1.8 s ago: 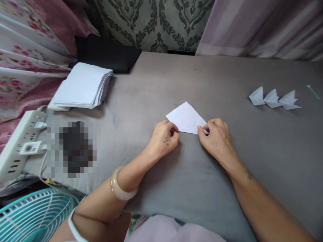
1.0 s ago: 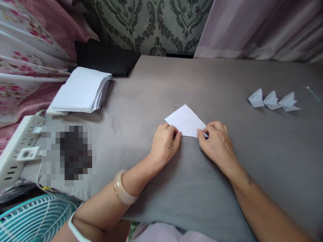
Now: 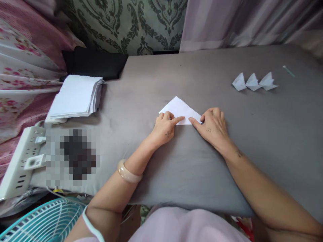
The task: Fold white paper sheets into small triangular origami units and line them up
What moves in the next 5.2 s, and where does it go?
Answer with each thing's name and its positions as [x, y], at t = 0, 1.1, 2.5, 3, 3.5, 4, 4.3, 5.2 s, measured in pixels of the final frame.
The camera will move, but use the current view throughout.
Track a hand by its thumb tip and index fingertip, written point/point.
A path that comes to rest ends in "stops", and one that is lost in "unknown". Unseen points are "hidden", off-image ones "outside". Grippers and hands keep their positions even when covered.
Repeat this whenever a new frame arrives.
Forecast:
left hand: [172, 124]/[183, 118] [167, 120]/[163, 110] [166, 126]/[176, 118] [182, 131]/[181, 130] [182, 123]/[181, 123] [182, 123]/[182, 123] [182, 123]/[181, 123] [175, 118]/[172, 118]
right hand: [191, 119]/[199, 120] [176, 135]/[177, 122] [194, 126]/[181, 125] [197, 130]/[184, 130] [199, 130]/[185, 132] [200, 130]/[184, 129] [198, 131]/[183, 132] [195, 128]/[182, 132]

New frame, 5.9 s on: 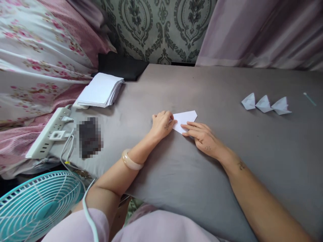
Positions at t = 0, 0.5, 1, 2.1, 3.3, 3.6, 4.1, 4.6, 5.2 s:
left hand: [175, 121]/[172, 120] [159, 114]/[160, 113] [173, 125]/[184, 123] [182, 132]/[184, 128] [172, 119]/[173, 117] [171, 119]/[173, 119] [169, 119]/[173, 121] [167, 120]/[172, 123] [177, 128]/[178, 120]
right hand: [197, 135]/[182, 136] [194, 139]/[181, 135] [189, 141]/[179, 136] [184, 121]/[183, 114] [189, 121]/[186, 119] [194, 121]/[190, 122] [199, 124]/[190, 123] [203, 127]/[192, 125] [182, 129]/[181, 118]

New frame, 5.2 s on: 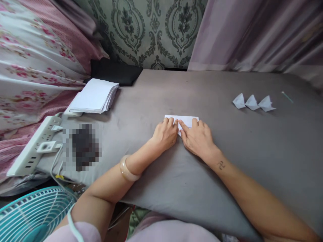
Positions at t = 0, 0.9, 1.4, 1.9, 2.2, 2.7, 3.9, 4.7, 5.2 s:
folded white paper sheet: [181, 123] [182, 125] [182, 126] [185, 125] [185, 127] [188, 118] [185, 121] stops
left hand: [177, 130]/[177, 122] [173, 125]/[168, 131] [168, 119]/[167, 117] [174, 115]/[169, 114] [177, 125]/[176, 123] [174, 120]/[175, 120] [170, 122]/[166, 125] stops
right hand: [182, 130]/[180, 121] [194, 124]/[196, 129] [195, 123]/[193, 115] [197, 121]/[205, 102] [199, 122]/[199, 105] [207, 120]/[200, 121] [200, 124]/[203, 129] stops

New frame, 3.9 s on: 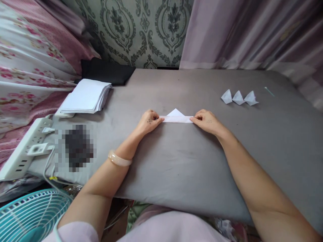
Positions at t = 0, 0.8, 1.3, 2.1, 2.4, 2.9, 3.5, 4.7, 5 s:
folded white paper sheet: [177, 117] [175, 117] [176, 117] [176, 117] [177, 117] [175, 118] [178, 118] [197, 131] [199, 130]
left hand: [163, 118]/[159, 122] [162, 119]/[158, 123] [161, 120]/[159, 121] [166, 123]/[174, 121] [168, 128]/[171, 126] [160, 130]/[165, 122] [166, 123]/[165, 121] [197, 115]/[197, 117] [198, 116]/[200, 114]
right hand: [191, 118]/[194, 124] [190, 118]/[193, 124] [190, 119]/[193, 124] [190, 125]/[184, 124] [173, 130]/[174, 119] [182, 128]/[184, 122] [199, 124]/[192, 120] [204, 123]/[207, 123] [207, 123]/[208, 124]

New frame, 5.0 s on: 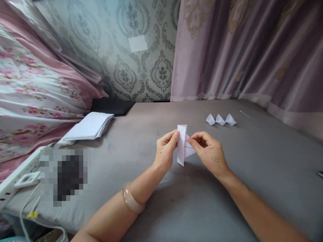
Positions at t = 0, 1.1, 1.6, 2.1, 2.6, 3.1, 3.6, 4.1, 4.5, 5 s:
folded white paper sheet: [184, 145] [184, 150] [182, 150] [181, 150] [182, 151] [183, 148] [175, 148] [173, 141] [175, 147] [177, 145]
left hand: [180, 132]/[183, 131] [184, 136]/[185, 130] [185, 135]/[185, 130] [183, 135]/[185, 129] [185, 136]/[186, 130] [185, 135]/[185, 129] [175, 128]/[177, 129] [171, 124]/[174, 125] [172, 126]/[172, 127] [172, 129]/[172, 130]
right hand: [189, 138]/[191, 140] [188, 139]/[182, 132] [187, 137]/[181, 132] [185, 136]/[180, 133] [183, 132]/[182, 133] [182, 129]/[180, 131] [176, 134]/[175, 131] [173, 131]/[179, 128] [172, 132]/[173, 128] [172, 132]/[171, 127]

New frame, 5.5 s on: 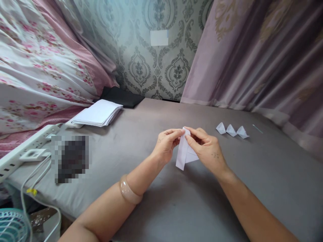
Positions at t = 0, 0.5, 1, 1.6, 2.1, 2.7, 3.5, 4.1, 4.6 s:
folded white paper sheet: [185, 149] [186, 148] [184, 149] [185, 152] [187, 157] [188, 158] [204, 161] [195, 140] [185, 141]
left hand: [186, 131]/[184, 134] [185, 131]/[185, 132] [187, 130]/[186, 131] [187, 131]/[184, 133] [187, 135]/[182, 138] [187, 137]/[184, 140] [196, 153]/[199, 150] [195, 145]/[192, 144] [185, 130]/[183, 131]
right hand: [187, 136]/[183, 128] [188, 138]/[181, 127] [191, 137]/[182, 128] [184, 135]/[183, 135] [182, 138]/[182, 141] [182, 140]/[184, 144] [190, 142]/[193, 145] [191, 134]/[190, 134] [185, 136]/[189, 131]

